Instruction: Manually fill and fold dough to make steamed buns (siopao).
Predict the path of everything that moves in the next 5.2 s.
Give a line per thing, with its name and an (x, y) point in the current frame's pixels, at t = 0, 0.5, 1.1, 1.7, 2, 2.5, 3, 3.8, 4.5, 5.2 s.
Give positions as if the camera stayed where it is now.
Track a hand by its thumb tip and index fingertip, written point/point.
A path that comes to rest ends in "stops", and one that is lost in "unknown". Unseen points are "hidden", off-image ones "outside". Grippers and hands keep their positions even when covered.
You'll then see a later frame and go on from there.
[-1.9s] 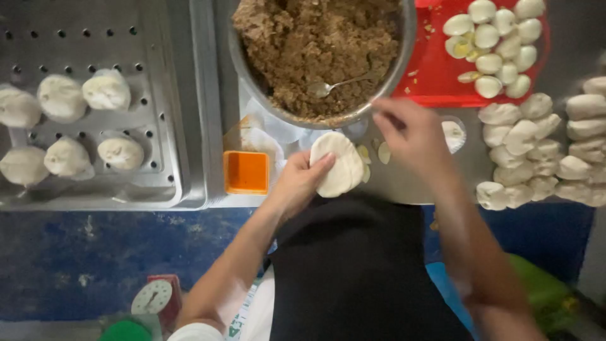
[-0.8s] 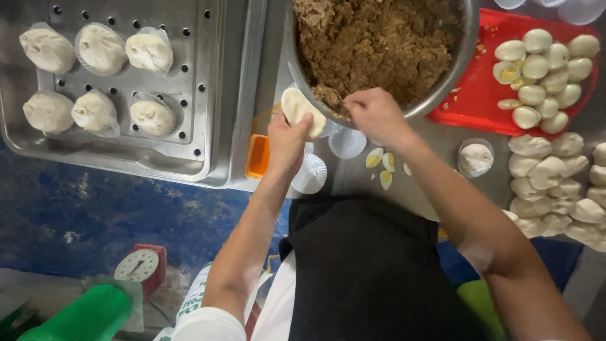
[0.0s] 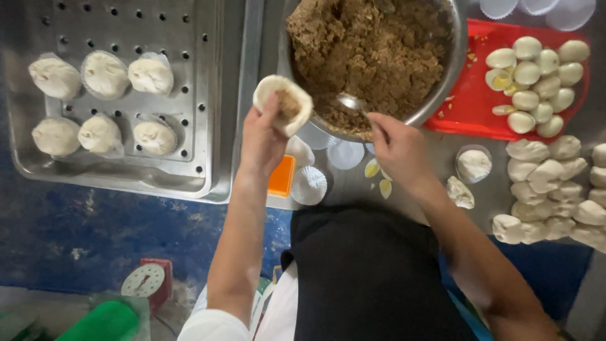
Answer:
flat dough wrapper / bun: (283, 104) (295, 118) (308, 103) (336, 103) (339, 107) (319, 126) (368, 135) (383, 155) (374, 149) (394, 139)
metal spoon: (360, 108) (327, 112) (352, 108) (383, 106) (448, 89) (461, 119) stops
boiled egg wedge: (409, 172) (409, 172) (409, 172) (409, 172) (409, 172) (409, 172) (434, 163) (389, 152) (379, 151) (406, 137)
left hand: (272, 95)/(283, 88) (293, 108)/(296, 102) (295, 102)/(304, 87) (344, 99)/(339, 81) (329, 100)/(339, 85) (317, 119)/(319, 106) (365, 133)/(370, 118) (385, 156)/(390, 133) (382, 148)/(382, 132) (407, 149)/(402, 122)
right hand: (373, 124)/(368, 108) (343, 125)/(335, 116) (377, 129)/(367, 116) (392, 132)/(390, 112) (447, 96)/(445, 98) (438, 158)/(444, 152) (428, 171)/(436, 160) (402, 166)/(406, 153) (407, 162)/(411, 154) (430, 178)/(438, 167)

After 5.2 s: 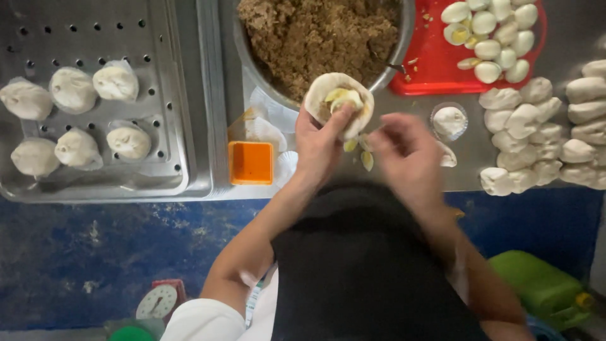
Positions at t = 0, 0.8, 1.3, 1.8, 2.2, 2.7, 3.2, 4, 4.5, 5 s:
flat dough wrapper / bun: (339, 104) (356, 116) (366, 135) (364, 140) (367, 143) (366, 127) (362, 118) (348, 122) (349, 129) (348, 107)
boiled egg wedge: (348, 99) (361, 121) (364, 136) (365, 135) hidden hidden hidden hidden hidden hidden
left hand: (352, 110)/(344, 87) (363, 126)/(349, 91) (368, 145)/(369, 109) (369, 151)/(379, 110) (364, 151)/(390, 118) (361, 129)/(363, 96) (328, 118)/(352, 92) (320, 138)/(344, 95) (314, 99)/(363, 109) (308, 89)/(349, 83)
right hand: (379, 132)/(384, 119) (385, 130)/(394, 119) (391, 139)/(402, 129) (385, 145)/(389, 128) (378, 155)/(379, 142) (373, 147)/(383, 109) (372, 133)/(374, 121) (365, 133)/(362, 113) (363, 139)/(370, 124) (366, 115)/(377, 98)

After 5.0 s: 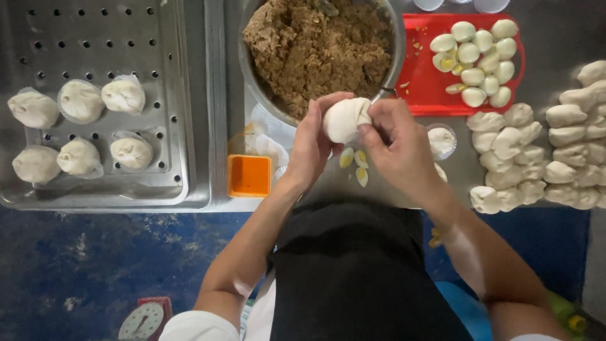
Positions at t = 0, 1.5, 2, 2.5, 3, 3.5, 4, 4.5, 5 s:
flat dough wrapper / bun: (347, 120) (332, 143) (306, 145) (367, 174) (402, 187) stops
dough piece / bun: (439, 173) (439, 173) (439, 173) (439, 173) (433, 159) (370, 166) (340, 146) (361, 143) (325, 138)
white paper cup liner: hidden hidden (302, 149) (365, 178) (409, 186) stops
left hand: (310, 102)/(348, 98) (301, 132)/(320, 106) (279, 159)/(290, 156) (285, 149)/(299, 146) (298, 145)/(309, 143) (339, 88)/(397, 72) (290, 78)/(369, 37) (259, 74)/(290, 59) (305, 115)/(338, 113)
right hand: (364, 127)/(374, 111) (332, 158)/(331, 122) (320, 154)/(300, 145) (356, 184)/(358, 162) (432, 168)/(447, 160) (390, 165)/(377, 146) (300, 93)/(361, 38) (378, 150)/(393, 137) (371, 141)/(373, 108)

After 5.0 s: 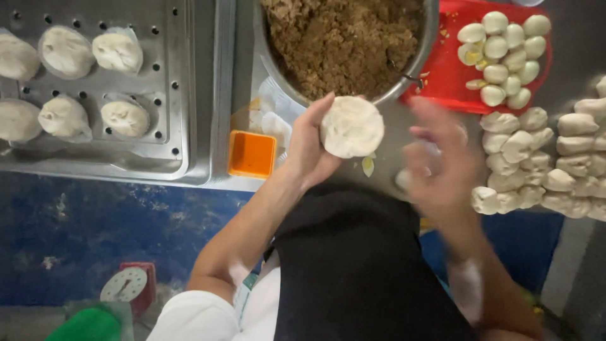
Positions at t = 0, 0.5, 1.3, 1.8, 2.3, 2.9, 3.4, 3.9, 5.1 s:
dough piece / bun: (351, 127) (318, 153) (321, 145) (297, 131) (315, 92) (320, 85) (315, 77) (317, 85) (320, 88)
metal spoon: (404, 75) (407, 77) (326, 52) (318, 87) (341, 95) (341, 78) (341, 77) (356, 68) (375, 63)
left hand: (329, 97)/(364, 98) (313, 131)/(331, 136) (320, 144)/(326, 131) (298, 133)/(299, 124) (318, 86)/(321, 78) (320, 78)/(316, 66) (327, 81)/(312, 62) (315, 77)/(313, 66) (315, 78)/(318, 69)
right hand: (409, 140)/(419, 103) (407, 73)/(417, 63) (341, 74)/(339, 65) (323, 86)/(321, 82) (352, 104)/(345, 99) (359, 110)/(353, 91) (357, 110)/(354, 91) (370, 102)/(366, 82) (387, 93)/(384, 81)

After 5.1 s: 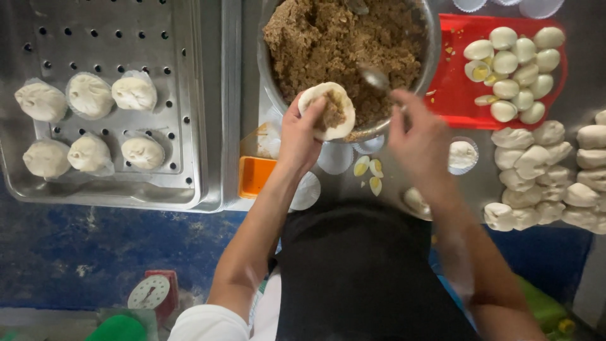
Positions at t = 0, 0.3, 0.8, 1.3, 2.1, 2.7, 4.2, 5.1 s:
dough piece / bun: (327, 111) (325, 110) (319, 133) (330, 144) (368, 159) (373, 158) (375, 166) (388, 155)
metal spoon: (383, 85) (394, 96) (411, 89) stops
boiled egg wedge: (376, 168) (376, 168) (376, 168) (392, 153) (383, 170) (378, 169) (377, 175) (394, 166)
left hand: (322, 99)/(325, 90) (323, 110)/(323, 91) (312, 128)/(318, 112) (321, 137)/(330, 123) (362, 153)/(372, 135) (381, 169)/(381, 138) (373, 173)/(377, 139) (382, 166)/(381, 127)
right hand: (395, 112)/(393, 100) (400, 98)/(398, 96) (393, 163)/(394, 155) (389, 151)/(391, 146) (374, 174)/(379, 155) (385, 174)/(390, 163) (436, 156)/(427, 151) (417, 174)/(432, 161)

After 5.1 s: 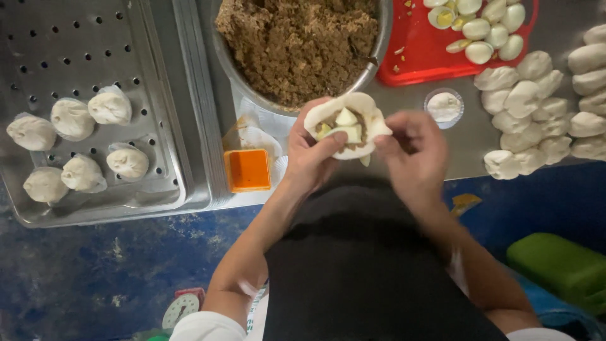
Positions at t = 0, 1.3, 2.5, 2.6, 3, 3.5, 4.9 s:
dough piece / bun: (346, 125) (356, 152) (351, 120) (353, 119) (360, 128) (338, 134) (347, 122)
left hand: (342, 137)/(334, 100) (355, 150)/(370, 125) (334, 130)/(336, 90) (327, 124)/(341, 95) (330, 121)/(357, 104) (305, 139)/(342, 112) (317, 100)/(358, 103)
right hand: (377, 137)/(390, 121) (367, 153)/(370, 141) (361, 128)/(366, 118) (360, 130)/(372, 120) (364, 132)/(366, 110) (356, 139)/(359, 126) (362, 124)/(364, 112)

